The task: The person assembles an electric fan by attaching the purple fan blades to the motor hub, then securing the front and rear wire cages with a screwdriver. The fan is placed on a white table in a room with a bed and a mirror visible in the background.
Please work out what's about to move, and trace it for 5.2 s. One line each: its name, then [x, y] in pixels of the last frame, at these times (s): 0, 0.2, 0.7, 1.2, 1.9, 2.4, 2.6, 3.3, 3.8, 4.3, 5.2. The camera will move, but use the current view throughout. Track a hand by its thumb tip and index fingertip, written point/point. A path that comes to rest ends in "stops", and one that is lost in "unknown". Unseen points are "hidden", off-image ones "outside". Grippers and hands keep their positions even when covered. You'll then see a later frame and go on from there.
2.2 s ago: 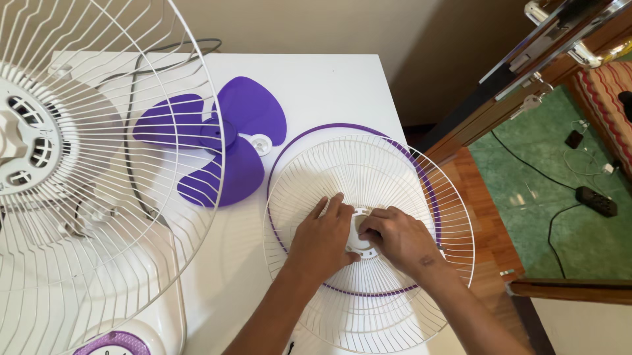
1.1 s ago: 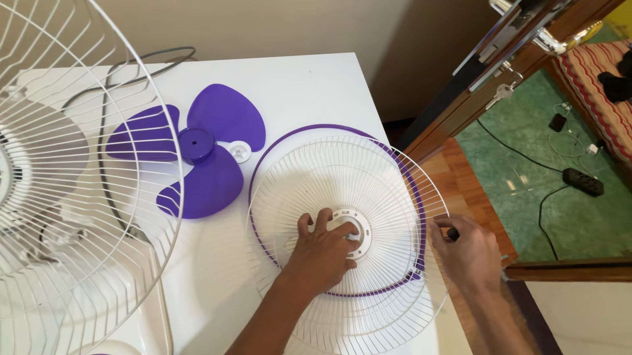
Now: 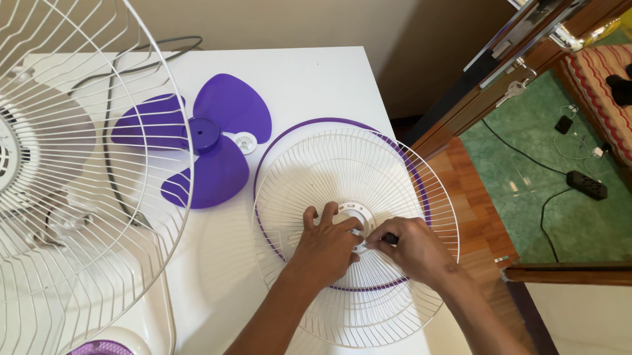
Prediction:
small black screwdriver: [390, 239] [386, 237] [382, 238] [384, 236] [377, 230] [380, 231] [374, 231] [383, 244] [377, 251] [382, 251] [392, 236]

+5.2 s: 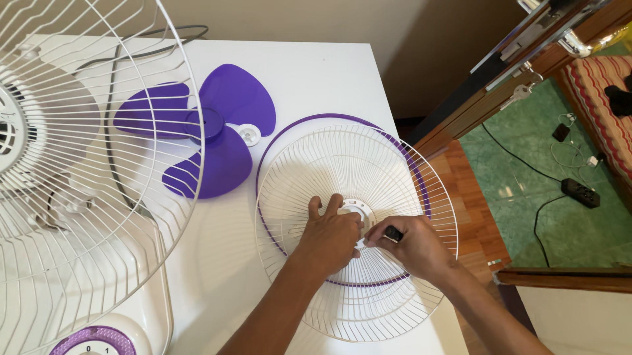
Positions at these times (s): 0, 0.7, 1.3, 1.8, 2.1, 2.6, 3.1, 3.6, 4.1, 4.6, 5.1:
small black screwdriver: [393, 234] [391, 230] [383, 238] [378, 247] [378, 244] [383, 249] [382, 246] [379, 247] [380, 237] [364, 228] [382, 212]
left hand: [356, 259]/[354, 243] [357, 257]/[354, 239] [356, 256]/[356, 239] [355, 254]/[353, 238] [354, 255]/[351, 238] [355, 258]/[353, 235] [354, 259]/[354, 237] [353, 260]/[351, 245] [353, 256]/[357, 208] [316, 220]/[328, 216] [323, 219]/[340, 218]
right hand: [371, 243]/[371, 241] [372, 239]/[373, 241] [372, 239]/[375, 243] [368, 249]/[362, 244] [370, 252]/[368, 239] [371, 253]/[364, 244] [367, 251]/[362, 243] [367, 253]/[361, 244] [363, 239]/[364, 232] [359, 231]/[358, 225] [353, 235]/[356, 231]

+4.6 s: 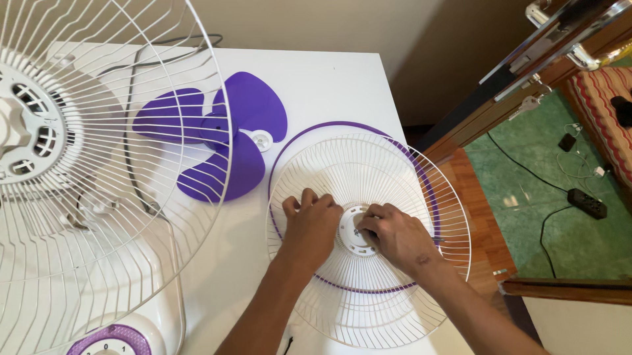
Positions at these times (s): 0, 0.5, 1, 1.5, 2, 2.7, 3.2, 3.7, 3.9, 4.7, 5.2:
small black screwdriver: [371, 234] [390, 218] [409, 202] [392, 204] [383, 204] [385, 200] [381, 209] [381, 211] [382, 214] [381, 214] [377, 215]
left hand: [324, 225]/[336, 221] [331, 224]/[348, 223] [358, 243]/[363, 228] [362, 243]/[356, 237] [362, 244]/[351, 242] [361, 242]/[352, 238] [362, 244]/[351, 238] [363, 241]/[355, 235] [362, 242]/[355, 235] [358, 247]/[354, 196] [320, 216]/[324, 189]
right hand: [366, 237]/[366, 231] [361, 241]/[364, 237] [386, 211]/[388, 205] [374, 212]/[371, 209] [368, 211]/[369, 212] [364, 215]/[372, 213] [367, 215]/[367, 208] [368, 214]/[380, 219] [369, 215]/[377, 212] [363, 214]/[372, 212] [361, 238]/[355, 229]

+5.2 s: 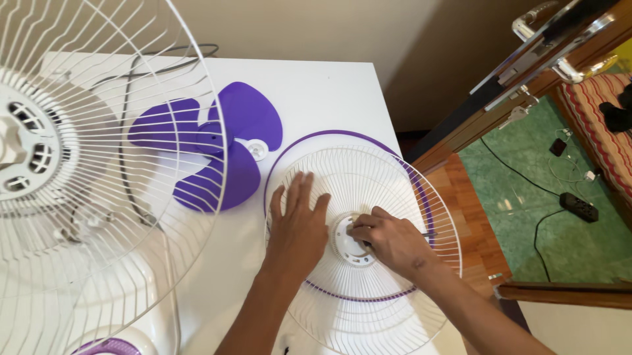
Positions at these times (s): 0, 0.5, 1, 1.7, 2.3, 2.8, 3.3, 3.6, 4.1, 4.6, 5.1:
small black screwdriver: [378, 221] [375, 223] [371, 224] [367, 227] [367, 228] [367, 226] [373, 228] [371, 227] [370, 226] [364, 221] [365, 219]
left hand: [319, 223]/[324, 196] [285, 228]/[288, 192] [286, 224]/[287, 193] [289, 218]/[287, 186] [287, 209]/[285, 182] [287, 205]/[286, 182] stops
right hand: [361, 245]/[355, 236] [365, 241]/[362, 233] [353, 236]/[350, 227] [349, 235]/[345, 227] [349, 236]/[345, 229] [348, 235]/[344, 230] [351, 235]/[346, 230] [348, 234]/[344, 229] [351, 236]/[343, 229] [347, 235]/[343, 231] [345, 235]/[349, 233]

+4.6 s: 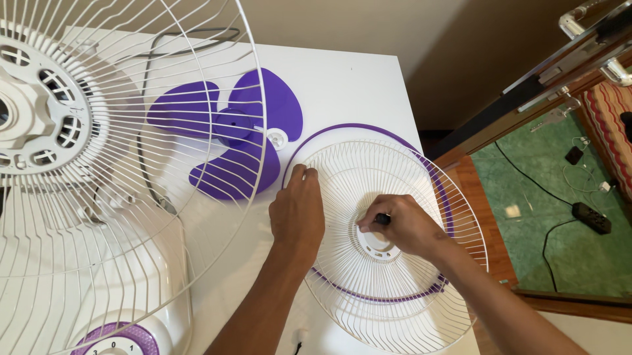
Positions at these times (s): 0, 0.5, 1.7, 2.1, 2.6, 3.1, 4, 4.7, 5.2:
small black screwdriver: [382, 219] [383, 217] [375, 223] [419, 218] [435, 203] [425, 207] [424, 208] [403, 213] [406, 208]
left hand: [308, 197]/[307, 176] [307, 197]/[306, 176] [304, 195]/[304, 178] [304, 207]/[301, 186] [401, 254]/[387, 211] [393, 258]/[383, 215] stops
right hand: [364, 232]/[360, 228] [362, 232]/[366, 230] [359, 226]/[362, 230] [399, 199]/[395, 216] [425, 201]/[427, 199] [420, 205]/[423, 207] [417, 206]/[421, 208] [398, 199]/[422, 205] [398, 212]/[405, 197]

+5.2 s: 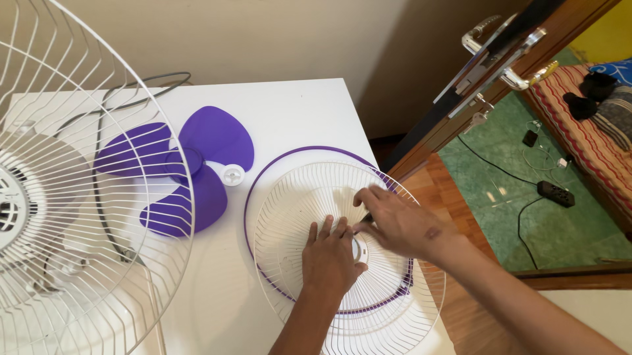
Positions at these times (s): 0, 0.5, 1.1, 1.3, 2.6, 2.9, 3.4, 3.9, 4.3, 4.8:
small black screwdriver: [366, 220] [366, 218] [367, 218] [365, 221] [359, 230] [355, 231] [355, 230] [358, 220] [378, 217] [414, 246]
left hand: [363, 268]/[348, 228] [364, 269]/[346, 229] [364, 269]/[345, 229] [363, 268]/[346, 227] [365, 270]/[344, 230] [364, 270]/[344, 230] [366, 268]/[345, 228] [369, 263]/[341, 225] [374, 261]/[340, 224] [369, 282]/[365, 230]
right hand: [358, 225]/[364, 209] [355, 223]/[364, 212] [359, 218]/[376, 214] [364, 225]/[369, 217] [360, 220]/[379, 221] [354, 224]/[364, 219] [349, 216]/[365, 214] [356, 222]/[362, 218] [378, 209]/[389, 216] [407, 249]/[410, 244]

